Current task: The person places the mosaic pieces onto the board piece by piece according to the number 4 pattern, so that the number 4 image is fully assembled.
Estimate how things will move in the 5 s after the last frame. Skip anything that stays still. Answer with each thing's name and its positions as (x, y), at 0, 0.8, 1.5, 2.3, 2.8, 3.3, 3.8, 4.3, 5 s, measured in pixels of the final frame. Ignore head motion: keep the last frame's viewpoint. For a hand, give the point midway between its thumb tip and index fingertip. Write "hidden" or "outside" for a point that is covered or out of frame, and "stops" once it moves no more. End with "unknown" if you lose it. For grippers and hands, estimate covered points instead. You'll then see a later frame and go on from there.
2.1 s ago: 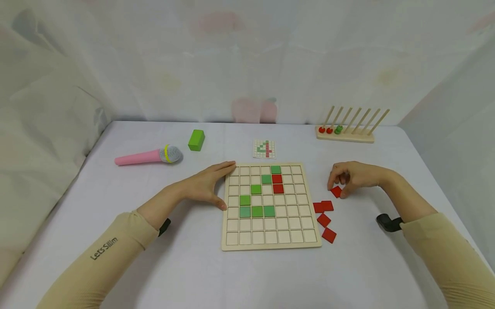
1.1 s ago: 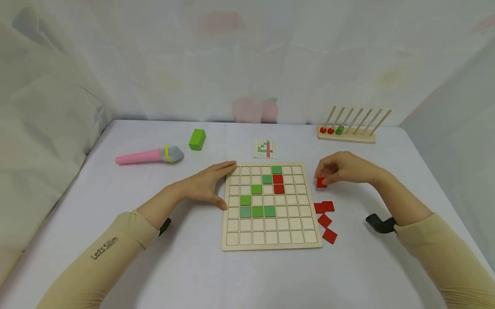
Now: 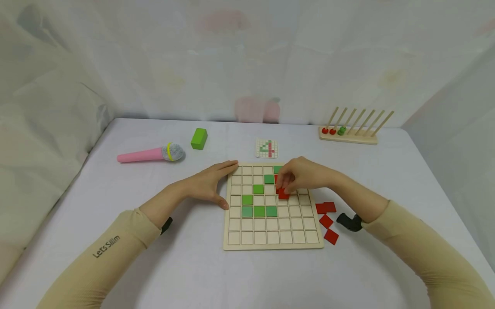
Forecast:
red square mosaic tile: (329, 207) (329, 207) (329, 207) (329, 207) (329, 207) (329, 207) (330, 202) (324, 194) (297, 199)
right hand: (277, 192) (275, 197) (287, 191) (320, 196) (324, 207) (324, 209) (324, 205) (319, 195) (291, 200)

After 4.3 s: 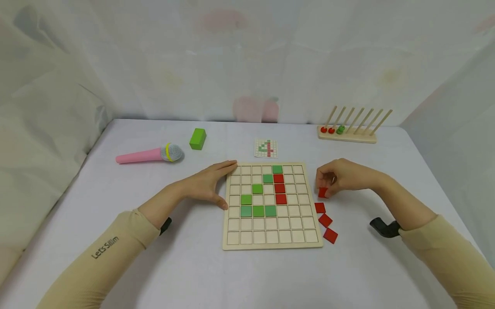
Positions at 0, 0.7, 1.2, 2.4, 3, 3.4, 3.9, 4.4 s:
red square mosaic tile: (323, 193) (296, 198) (285, 205) (282, 210) stops
right hand: (318, 194) (290, 199) (278, 206) (276, 209) (290, 199) (303, 196) (316, 202) (316, 207)

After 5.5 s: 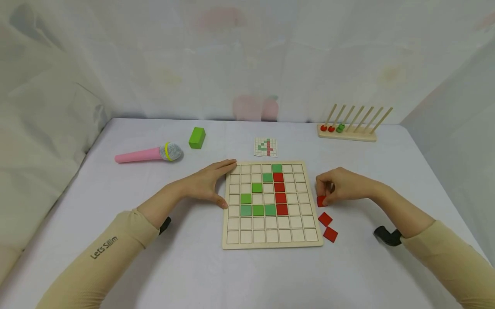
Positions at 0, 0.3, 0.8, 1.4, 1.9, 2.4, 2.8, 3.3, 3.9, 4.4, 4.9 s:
red square mosaic tile: (322, 201) (319, 193) (303, 194) (286, 208) (283, 217) (284, 222) stops
right hand: (319, 202) (315, 194) (298, 195) (281, 206) (277, 215) (277, 221) (277, 221) (285, 212) (308, 204) (320, 214) (321, 220)

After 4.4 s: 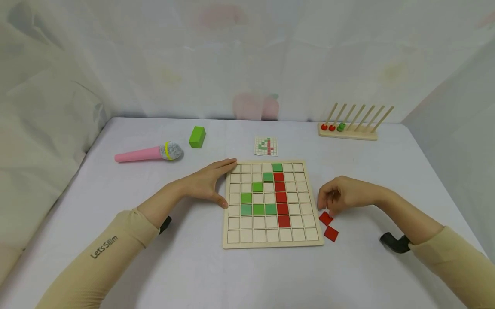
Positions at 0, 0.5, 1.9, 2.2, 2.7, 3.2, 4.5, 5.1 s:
red square mosaic tile: (326, 218) (326, 218) (318, 207) (306, 212) (287, 224) (286, 232) stops
right hand: (321, 213) (322, 219) (314, 209) (301, 213) (284, 223) (281, 231) (302, 221) (327, 224)

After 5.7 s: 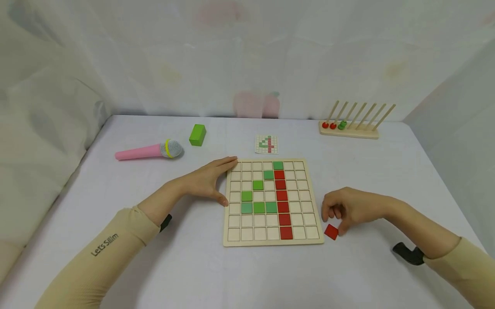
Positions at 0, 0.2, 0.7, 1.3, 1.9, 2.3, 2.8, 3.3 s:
red square mosaic tile: (331, 232) (331, 232) (331, 230) (328, 216) (305, 205) (297, 202) (295, 206) hidden
right hand: (328, 230) (327, 231) (326, 231) (325, 215) (299, 205) (292, 202) (290, 205) unknown

